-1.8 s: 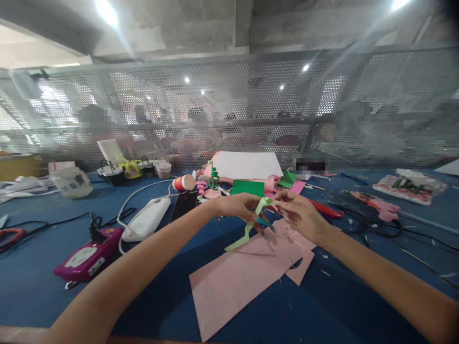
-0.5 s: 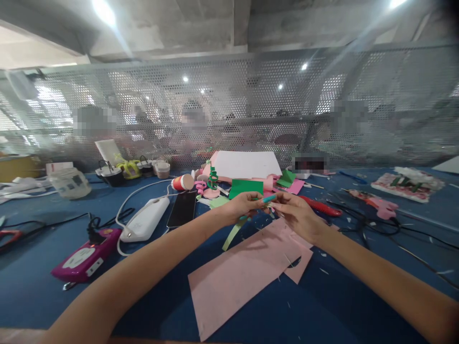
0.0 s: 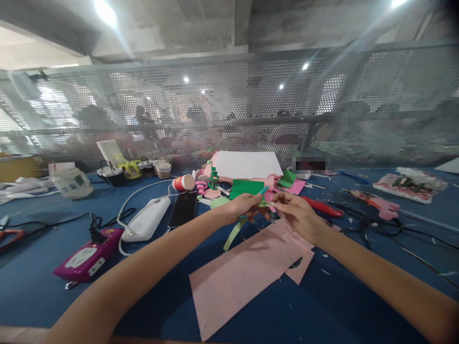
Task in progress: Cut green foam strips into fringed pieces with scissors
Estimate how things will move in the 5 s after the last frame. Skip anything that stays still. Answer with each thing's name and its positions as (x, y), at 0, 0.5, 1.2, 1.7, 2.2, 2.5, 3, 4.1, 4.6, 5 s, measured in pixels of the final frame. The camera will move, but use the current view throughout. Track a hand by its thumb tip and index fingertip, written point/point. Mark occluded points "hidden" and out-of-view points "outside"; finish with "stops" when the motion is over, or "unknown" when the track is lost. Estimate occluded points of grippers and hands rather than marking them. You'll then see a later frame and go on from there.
left hand: (268, 193)/(267, 211) (275, 205)/(266, 204) (272, 202)/(264, 208) (272, 203)/(265, 202) (268, 207)/(262, 206) (264, 207)/(259, 207) (263, 211)/(258, 207) (265, 207)/(262, 210) stops
right hand: (274, 204)/(274, 201) (274, 205)/(275, 201) (275, 203)/(275, 200) (274, 205)/(274, 201) (271, 208)/(271, 205) (271, 207)/(271, 205) (271, 209)/(269, 205) stops

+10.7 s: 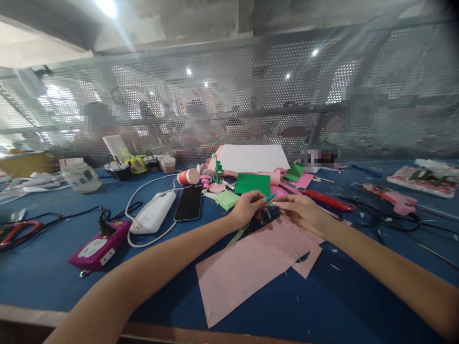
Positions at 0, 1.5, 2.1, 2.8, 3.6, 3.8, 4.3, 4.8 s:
left hand: (272, 199)/(266, 203) (272, 198)/(267, 210) (274, 202)/(265, 209) (274, 202)/(266, 203) (278, 199)/(273, 198) (282, 205)/(276, 200) (276, 201)/(274, 196) (272, 197)/(271, 195)
right hand: (275, 204)/(274, 202) (276, 204)/(275, 202) (277, 204)/(277, 203) (277, 205)/(276, 203) (279, 195)/(280, 211) (274, 203)/(280, 218) (273, 203)/(278, 217) (273, 207)/(279, 212)

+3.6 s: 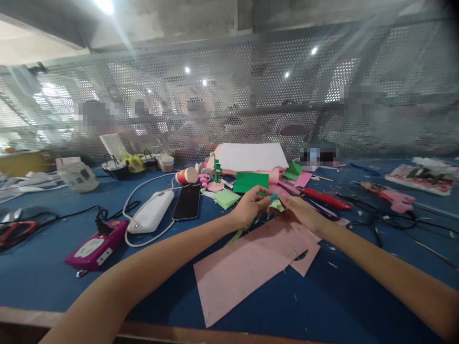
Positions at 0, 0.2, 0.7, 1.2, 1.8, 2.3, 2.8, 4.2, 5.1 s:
light green foam strip: (247, 227) (250, 229) (246, 227) (244, 227) (237, 228) (238, 223) (236, 226) (240, 224) (240, 223)
left hand: (276, 197)/(272, 197) (280, 204)/(274, 199) (274, 200)/(273, 195) (270, 196)/(270, 194) (285, 209)/(277, 219) (277, 193)/(266, 203) (278, 193)/(268, 203) (281, 202)/(270, 207) (281, 207)/(274, 210)
right hand: (277, 194)/(278, 210) (272, 202)/(279, 217) (271, 202)/(276, 216) (272, 206)/(277, 211) (272, 213)/(273, 214) (274, 203)/(278, 204) (272, 205)/(279, 216) (271, 208)/(270, 210) (269, 215)/(275, 218)

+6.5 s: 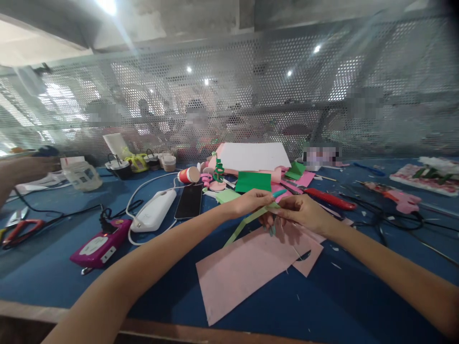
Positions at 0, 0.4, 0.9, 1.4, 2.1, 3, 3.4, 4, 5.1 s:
left hand: (278, 195)/(277, 210) (284, 201)/(273, 210) (282, 207)/(269, 216) (278, 198)/(274, 210) (278, 220)/(273, 210) (280, 223)/(268, 214) (278, 221)/(279, 218) (283, 207)/(270, 209) (277, 209)/(270, 199)
right hand: (272, 214)/(274, 218) (273, 214)/(271, 219) (272, 218)/(269, 221) (273, 212)/(278, 217) (276, 207)/(281, 219) (272, 211)/(280, 220) (277, 203)/(276, 201) (290, 187)/(286, 201) (277, 200)/(280, 211)

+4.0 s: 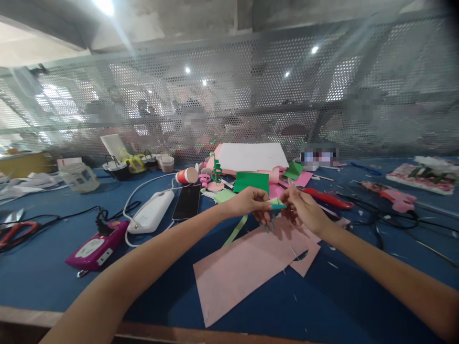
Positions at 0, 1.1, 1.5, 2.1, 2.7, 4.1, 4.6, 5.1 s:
light green foam strip: (244, 220) (241, 224) (239, 227) (238, 231) (257, 213) (264, 195) (284, 217) (286, 223)
left hand: (279, 207)/(267, 209) (274, 209)/(267, 199) (274, 205)/(269, 201) (277, 203)/(273, 204) (272, 180)/(265, 187) (258, 182)/(257, 184) (272, 195)/(272, 194) (274, 206)/(271, 194)
right hand: (287, 187)/(283, 201) (273, 200)/(277, 211) (275, 198)/(279, 212) (276, 200)/(278, 212) (278, 195)/(277, 190) (275, 201)/(277, 189) (272, 204)/(272, 209) (271, 212)/(273, 220)

